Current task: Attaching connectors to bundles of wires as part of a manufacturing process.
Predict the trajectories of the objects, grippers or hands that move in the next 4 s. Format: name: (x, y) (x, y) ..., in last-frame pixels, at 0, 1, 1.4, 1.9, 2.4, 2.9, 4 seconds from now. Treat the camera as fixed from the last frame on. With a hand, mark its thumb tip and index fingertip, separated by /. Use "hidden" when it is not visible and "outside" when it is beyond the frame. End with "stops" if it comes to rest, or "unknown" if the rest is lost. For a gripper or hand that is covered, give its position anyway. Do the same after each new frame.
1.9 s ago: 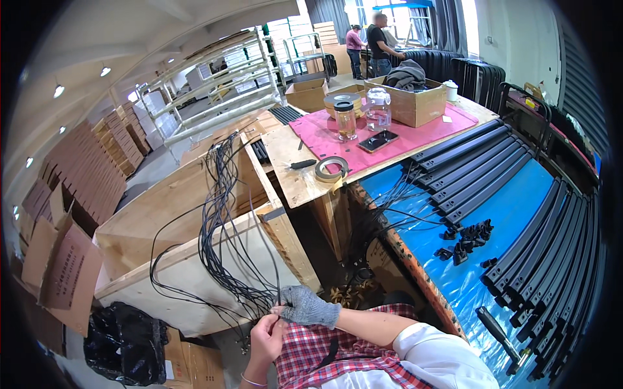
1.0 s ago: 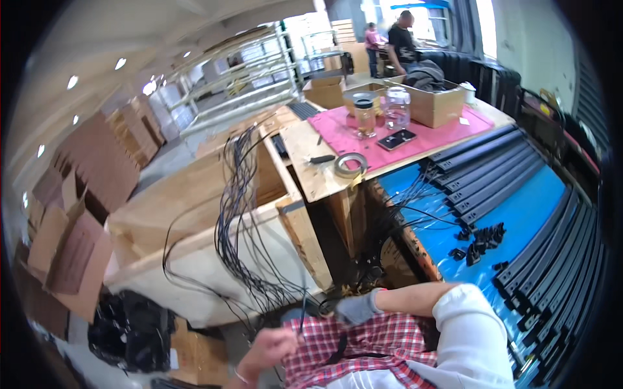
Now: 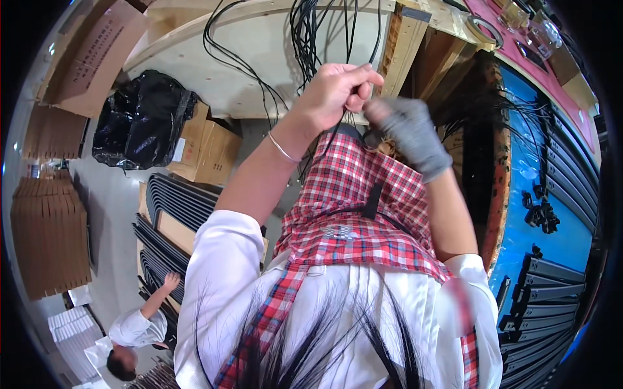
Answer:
black cable: (372, 62) (363, 72) (372, 75) (375, 74) (375, 65) (357, 92) (372, 88)
black foam tape strip with tan backing: (373, 136) (377, 117) (374, 118) (377, 118) (366, 119) (362, 121) (358, 100)
left hand: (371, 70)/(382, 85) (357, 76)/(367, 85) (353, 86)/(364, 85) (359, 91)/(372, 91) (353, 89)/(357, 96) (352, 105)/(354, 101) (350, 114)/(358, 126)
right hand: (377, 106)/(373, 109) (384, 89)/(379, 96) (373, 85)/(371, 90) (374, 95)/(374, 100) (373, 68)/(364, 72) (360, 98)/(362, 94) (359, 84)/(359, 91)

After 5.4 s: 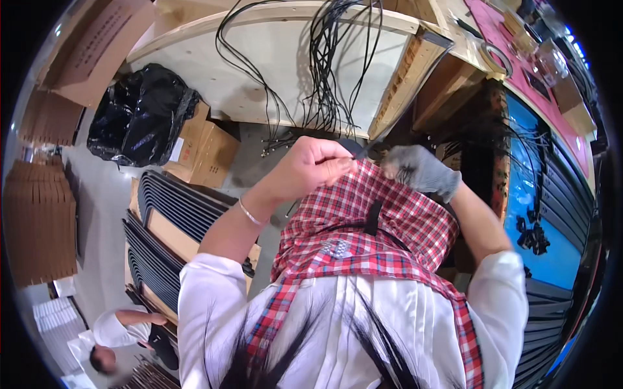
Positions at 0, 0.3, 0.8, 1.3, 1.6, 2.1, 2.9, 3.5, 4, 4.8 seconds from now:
black cable: (365, 151) (386, 136) (359, 118) (370, 94) (366, 96) (355, 89) (369, 99) (364, 116) (365, 100) (384, 121)
black foam tape strip with tan backing: (377, 156) (392, 146) (349, 154) (378, 135) (376, 142) (372, 126) (376, 131) (361, 141) (378, 131) (383, 137)
left hand: (351, 184)/(354, 188) (363, 173)/(368, 181) (367, 124)/(374, 129) (363, 98)/(374, 117) (358, 100)/(369, 120) (343, 98)/(354, 98) (356, 108)/(360, 118) (341, 121)/(346, 119) (346, 118)/(352, 114) (370, 136)/(373, 148)
right hand: (387, 170)/(383, 162) (395, 112)/(385, 114) (342, 160)/(357, 163) (389, 107)/(376, 106) (402, 92)/(388, 90) (379, 103)/(375, 112) (379, 86)/(367, 94) (356, 123)/(351, 112) (384, 82)/(380, 88) (382, 100)/(381, 117)

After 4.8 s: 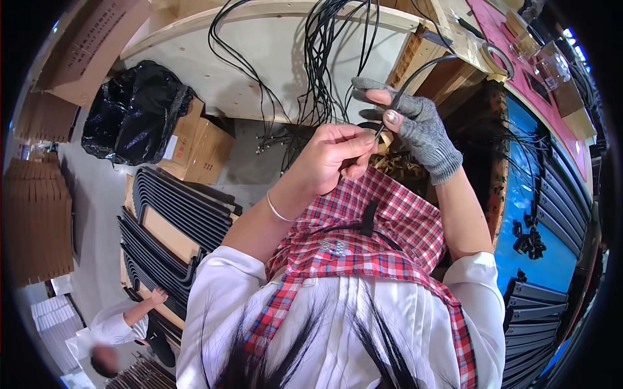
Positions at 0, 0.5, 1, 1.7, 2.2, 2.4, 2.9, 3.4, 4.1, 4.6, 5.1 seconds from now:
black cable: (385, 123) (377, 103) (385, 126) (405, 122) (249, 151) (508, 134) hidden hidden (560, 177) (370, 120) (362, 112)
black foam tape strip with tan backing: (383, 139) (376, 143) (383, 150) (396, 145) (509, 135) (488, 157) (447, 161) (472, 145) (455, 148) (381, 131) (371, 148)
left hand: (369, 137)/(372, 149) (368, 119)/(364, 119) (371, 140)/(373, 152) (330, 119)/(339, 120) (184, 97)/(182, 102) (300, 105)/(296, 96) (363, 95)/(358, 91) (293, 121)/(298, 131) (348, 141)/(346, 141) (356, 121)/(369, 145) (350, 115)/(360, 128)
right hand: (384, 101)/(381, 118) (373, 104)/(386, 110) (379, 134)/(375, 125) (411, 138)/(412, 136) (577, 143)/(575, 131) (534, 149)/(533, 136) (487, 161)/(473, 148) (515, 144)/(497, 133) (576, 180)/(568, 166) (375, 98)/(371, 105) (379, 124)/(369, 133)

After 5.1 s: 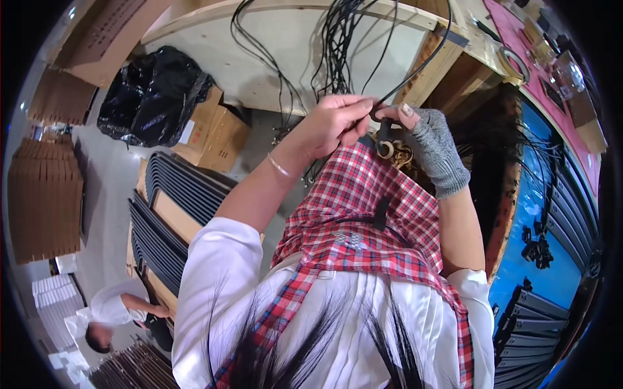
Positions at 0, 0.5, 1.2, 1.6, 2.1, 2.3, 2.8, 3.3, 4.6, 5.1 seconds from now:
black cable: (379, 102) (377, 116) (380, 124) (397, 127) (403, 131) (400, 133) (396, 129) (402, 122) (406, 154) (406, 158)
black foam tape strip with tan backing: (386, 138) (395, 142) (407, 132) (397, 147) (401, 155) (400, 152) (388, 150) (400, 154) (395, 149) (402, 150)
left hand: (367, 104)/(376, 118) (375, 109)/(386, 125) (370, 128)/(377, 134) (380, 132)/(390, 131) (388, 134)/(397, 135) (389, 139)/(394, 135) (378, 134)/(381, 135) (385, 138)/(381, 143) (388, 163)/(385, 173) (389, 162)/(390, 175)
right hand: (394, 114)/(384, 124) (405, 116)/(397, 114) (417, 106)/(405, 117) (407, 134)/(400, 151) (407, 144)/(403, 154) (406, 143)/(401, 143) (385, 136)/(378, 124) (394, 126)/(400, 130) (395, 166)/(401, 152) (422, 157)/(417, 148)

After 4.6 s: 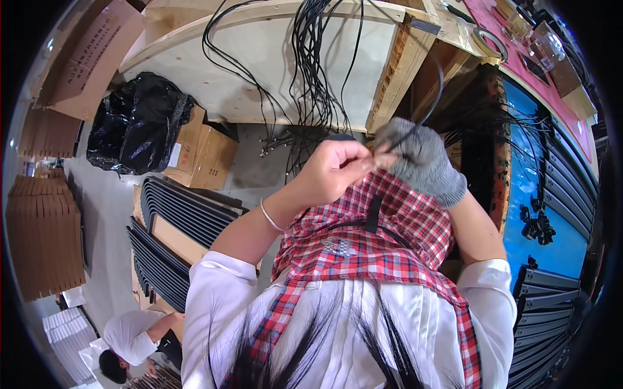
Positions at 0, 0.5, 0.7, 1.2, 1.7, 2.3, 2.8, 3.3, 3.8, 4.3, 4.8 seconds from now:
black cable: (387, 152) (388, 156) (392, 147) (365, 136) (359, 117) (337, 113) (348, 103) (353, 110) (342, 118) (341, 109) (360, 100)
black foam tape strip with tan backing: (375, 149) (384, 148) (392, 141) (383, 144) (375, 146) (365, 146) (369, 137) (360, 128) (352, 133) (361, 134) (366, 126)
left hand: (370, 164)/(369, 173) (371, 162)/(374, 175) (374, 156)/(377, 173) (362, 131)/(364, 142) (358, 121)/(368, 138) (333, 117)/(341, 121) (338, 113)/(347, 123) (336, 118)/(340, 136) (333, 132)/(341, 139) (335, 116)/(341, 118) (347, 122)/(353, 132)
right hand: (377, 166)/(382, 151) (404, 152)/(399, 143) (404, 123)/(400, 125) (352, 163)/(361, 162) (389, 106)/(379, 106) (362, 124)/(358, 128) (355, 109)/(353, 119) (350, 97)/(336, 94) (345, 117)/(337, 111) (347, 104)/(354, 105) (350, 100)/(357, 108)

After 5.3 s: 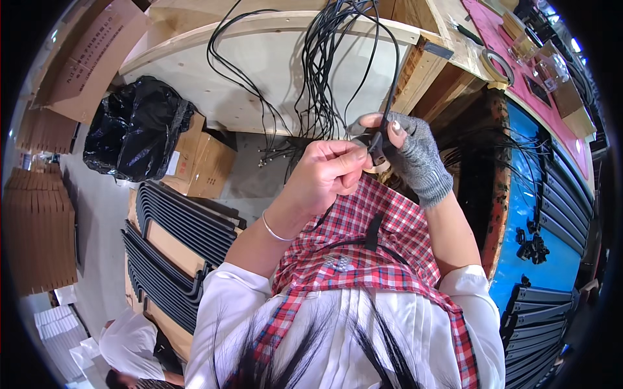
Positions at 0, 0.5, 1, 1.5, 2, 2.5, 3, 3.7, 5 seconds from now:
black cable: (377, 139) (369, 160) (365, 170) (362, 164) (356, 112) (359, 116) (349, 120) (345, 107) (361, 122)
black foam tape strip with tan backing: (378, 159) (364, 163) (381, 154) (368, 170) (363, 165) (368, 161) (362, 154) (359, 142) (383, 160)
left hand: (361, 152)/(365, 167) (356, 176)/(354, 185) (355, 184)/(360, 190) (358, 187)/(354, 183) (350, 113)/(362, 125) (349, 122)/(359, 136) (339, 125)/(349, 123) (341, 126)/(350, 132) (342, 154)/(338, 157)
right hand: (377, 131)/(375, 140) (363, 166)/(375, 163) (393, 163)/(392, 169) (362, 141)/(368, 153) (367, 157)/(363, 162) (380, 115)/(370, 116) (366, 135)/(368, 150) (353, 110)/(344, 109) (374, 140)/(363, 138)

